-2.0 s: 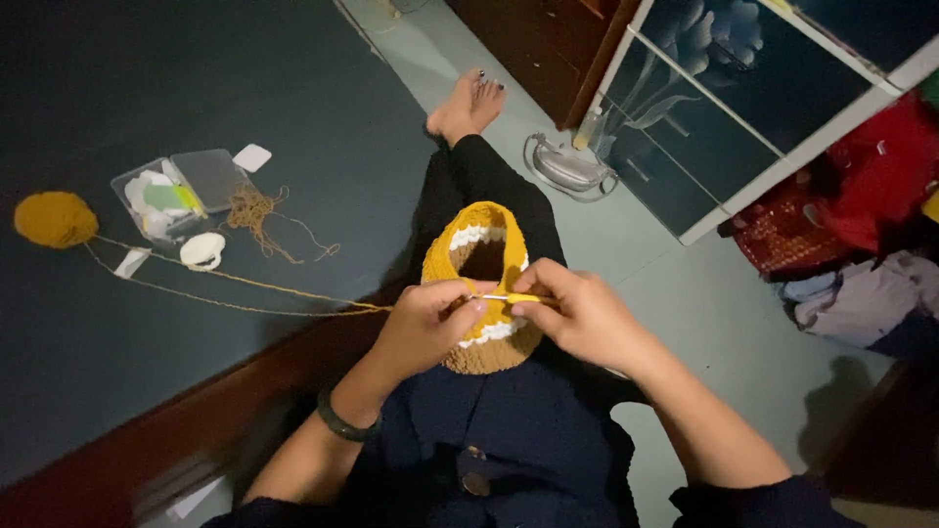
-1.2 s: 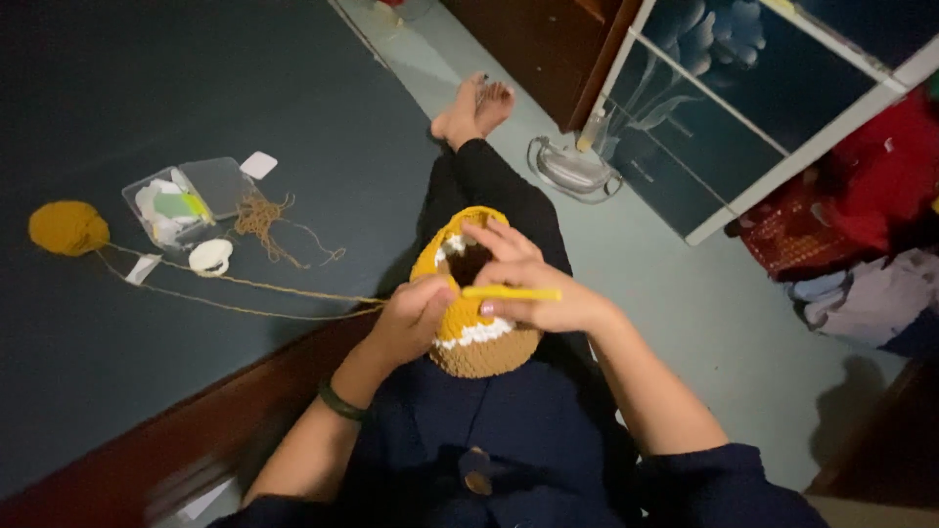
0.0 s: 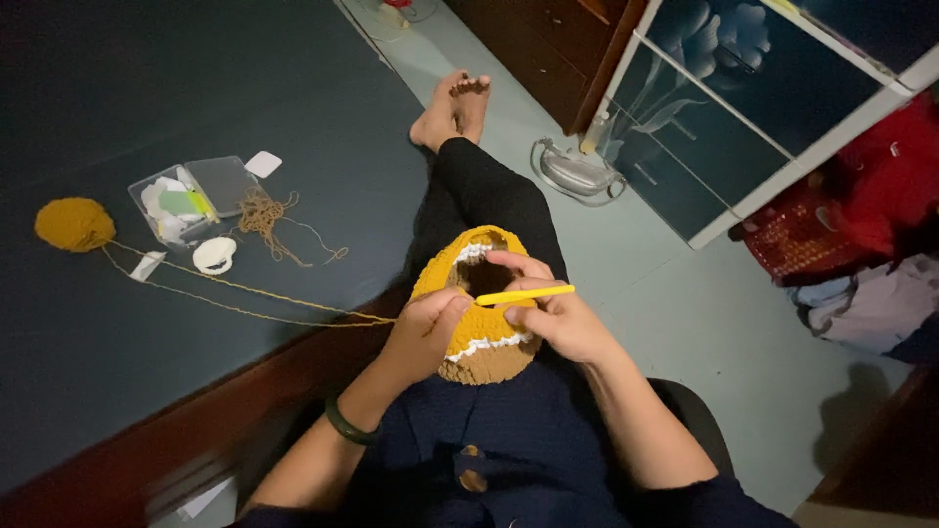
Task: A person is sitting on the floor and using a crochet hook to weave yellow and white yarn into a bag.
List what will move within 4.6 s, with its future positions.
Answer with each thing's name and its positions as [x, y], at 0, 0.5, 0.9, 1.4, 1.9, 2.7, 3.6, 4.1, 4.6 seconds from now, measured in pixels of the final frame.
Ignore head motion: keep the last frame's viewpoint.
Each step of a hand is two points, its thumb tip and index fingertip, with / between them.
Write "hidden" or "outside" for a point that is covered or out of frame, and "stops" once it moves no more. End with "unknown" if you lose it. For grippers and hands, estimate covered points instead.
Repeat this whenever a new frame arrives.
yellow-handled crochet hook: [518, 295] [518, 300] [519, 303] [529, 309] [530, 309] [531, 322] [527, 306] [535, 320] [531, 313]
left hand: [464, 295]/[461, 327] [462, 295]/[459, 323] [465, 297]/[458, 329] [476, 302]/[468, 337] [476, 302]/[467, 338] [470, 306]/[466, 340] [470, 298]/[467, 334] [477, 309]/[480, 337] [476, 314]/[481, 327]
right hand: [504, 320]/[502, 318] [512, 322]/[501, 320] [511, 325]/[503, 323] [510, 327]/[499, 327] [500, 329]/[498, 330] [503, 333]/[502, 340] [489, 323]/[485, 313] [501, 329]/[499, 331] [532, 359]/[508, 282]

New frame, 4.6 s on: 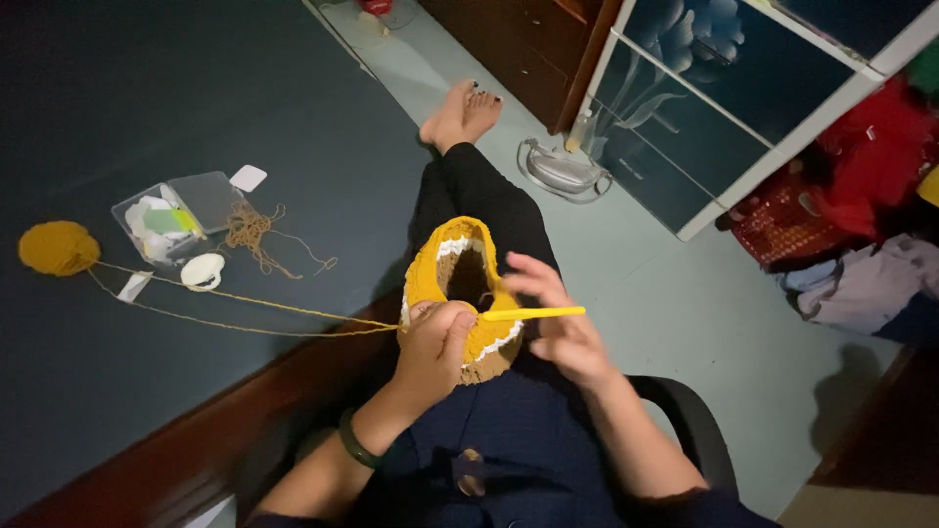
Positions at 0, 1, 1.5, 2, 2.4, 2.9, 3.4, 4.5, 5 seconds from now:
yellow, white and tan crocheted bag: [462, 301] [465, 300] [462, 298] [455, 294] [468, 282] [455, 293] [446, 295] [458, 295] [463, 295]
yellow-handled crochet hook: [525, 312] [509, 310] [505, 301] [497, 291] [523, 246] [527, 281] [518, 292] [513, 312] [516, 321]
left hand: [471, 315]/[475, 328] [482, 337]/[483, 323] [474, 324]/[467, 313] [427, 336]/[449, 283] [420, 275]/[449, 226] [419, 290]/[428, 276] [482, 285]/[491, 266] [503, 327]/[498, 272] [491, 335]/[497, 291]
right hand: [527, 357]/[501, 282] [517, 313]/[492, 296] [509, 302]/[479, 293] [502, 293]/[473, 286] [529, 251]/[509, 239] [535, 287]/[517, 276] [524, 297]/[505, 286] [515, 323]/[502, 296] [532, 324]/[508, 315]

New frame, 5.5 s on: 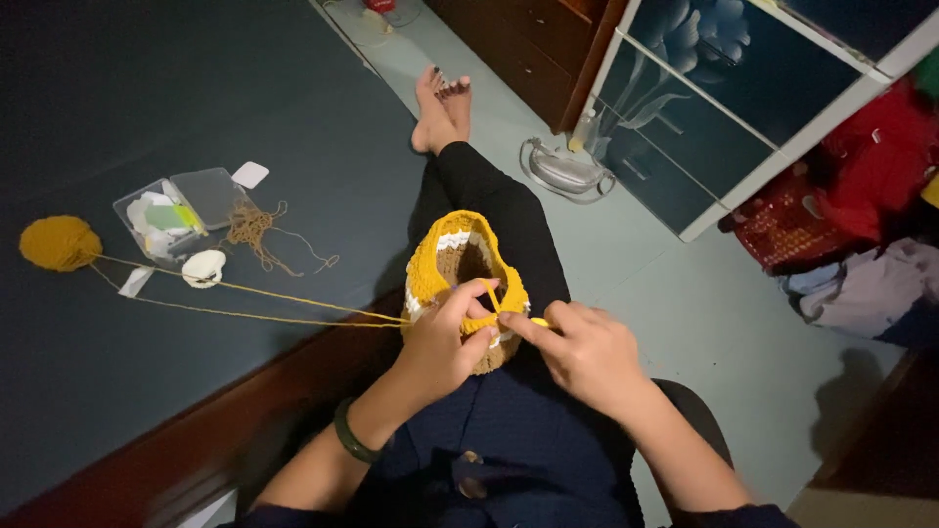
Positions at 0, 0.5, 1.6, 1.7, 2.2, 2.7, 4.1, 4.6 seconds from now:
right hand: [542, 330]/[509, 317] [533, 339]/[503, 315] [543, 342]/[506, 323] [541, 344]/[505, 322] [528, 339]/[499, 317] [516, 333]/[511, 291] [543, 320]/[529, 315] [540, 318]/[530, 317]

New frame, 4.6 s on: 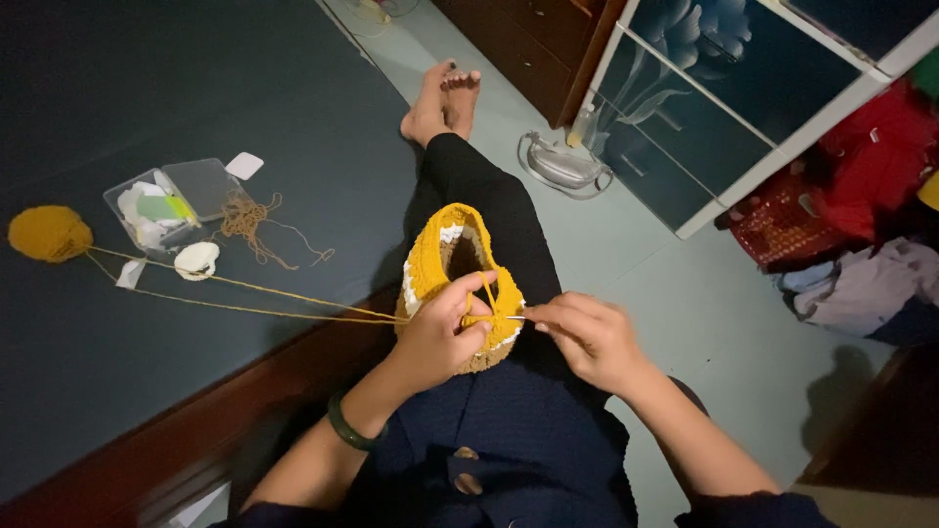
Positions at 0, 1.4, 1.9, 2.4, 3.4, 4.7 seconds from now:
yellow, white and tan crocheted bag: [461, 289] [467, 291] [474, 295] [480, 292] [485, 291] [472, 290]
yellow-handled crochet hook: [528, 318] [527, 301] [556, 316] [546, 316] [542, 319] [514, 318]
left hand: [483, 331]/[489, 275] [511, 318]/[496, 259] [507, 330]/[526, 283] [516, 325]/[522, 276] [494, 332]/[498, 292] [496, 330]/[492, 292]
right hand: [540, 315]/[530, 313] [546, 306]/[527, 296] [577, 311]/[544, 314] [557, 318]/[541, 321] [553, 329]/[523, 324] [524, 333]/[500, 309]

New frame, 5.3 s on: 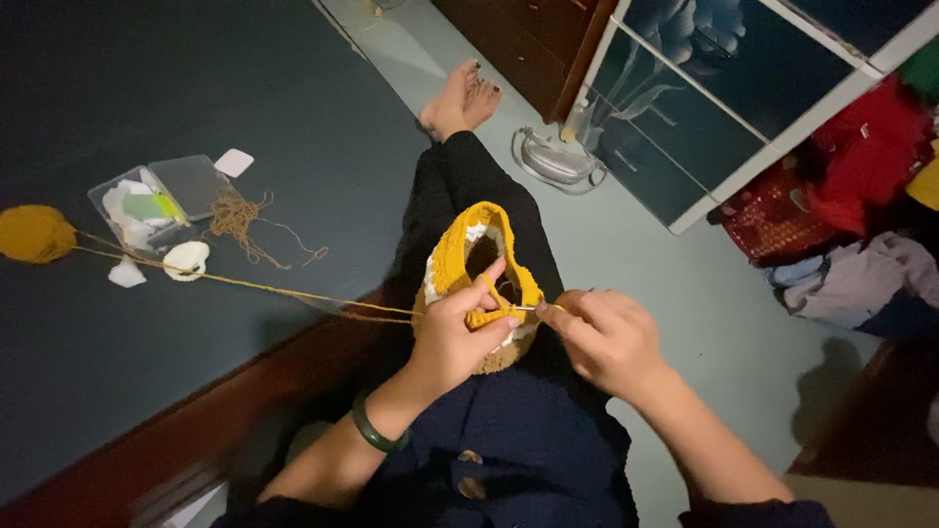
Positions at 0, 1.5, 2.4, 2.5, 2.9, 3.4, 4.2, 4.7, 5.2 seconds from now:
yellow-handled crochet hook: [550, 308] [532, 317] [534, 320] [530, 319] [507, 315] [549, 320] [546, 323] [537, 321] [520, 309]
left hand: [516, 327]/[504, 264] [488, 328]/[502, 294] [498, 327]/[497, 296] [494, 319]/[505, 292] [499, 315]/[498, 277] [515, 340]/[513, 299] [505, 344]/[511, 332] [505, 339]/[510, 321] [473, 316]/[488, 278]
right hand: [562, 307]/[541, 310] [540, 330]/[511, 317] [542, 330]/[509, 310] [547, 330]/[509, 312] [517, 320]/[509, 301] [558, 320]/[533, 319] [565, 319]/[541, 324] [550, 324]/[525, 319] [536, 316]/[502, 300]

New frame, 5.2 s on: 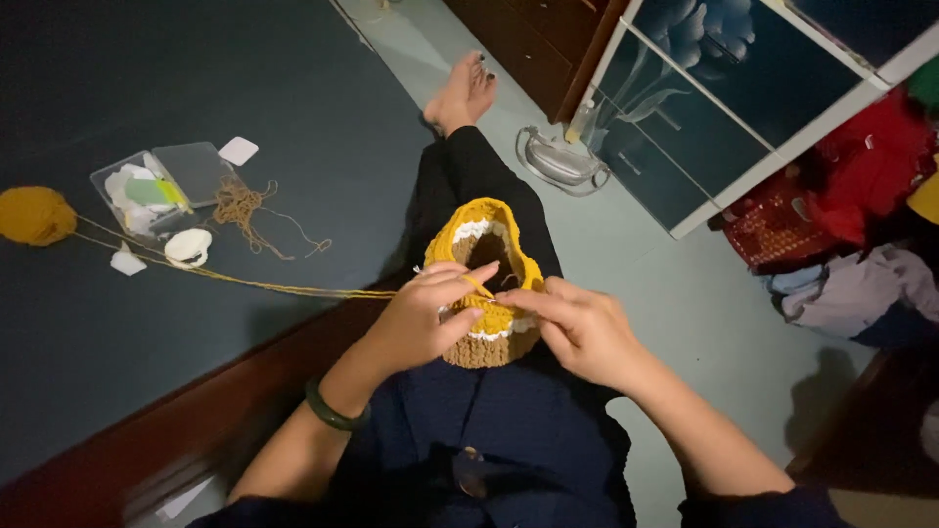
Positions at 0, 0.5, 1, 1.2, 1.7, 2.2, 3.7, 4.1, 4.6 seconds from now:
yellow, white and tan crocheted bag: [483, 285] [488, 286] [424, 294] [447, 290] [478, 286] [480, 287] [494, 288] [487, 286] [481, 284]
yellow-handled crochet hook: [525, 305] [527, 307] [491, 294] [528, 307] [527, 316] [527, 309] [544, 305] [545, 307] [510, 305]
left hand: [478, 311]/[494, 273] [486, 317]/[502, 294] [480, 302]/[465, 243] [498, 316]/[496, 287] [499, 319]/[501, 305] [518, 331]/[519, 299] [489, 313]/[509, 280] [505, 319]/[508, 302] [510, 317]/[503, 282]
right hand: [541, 312]/[507, 296] [533, 323]/[509, 304] [495, 300]/[483, 280] [526, 316]/[500, 298] [540, 325]/[505, 302] [544, 316]/[526, 307] [557, 312]/[519, 302] [551, 320]/[525, 307] [521, 308]/[515, 291]

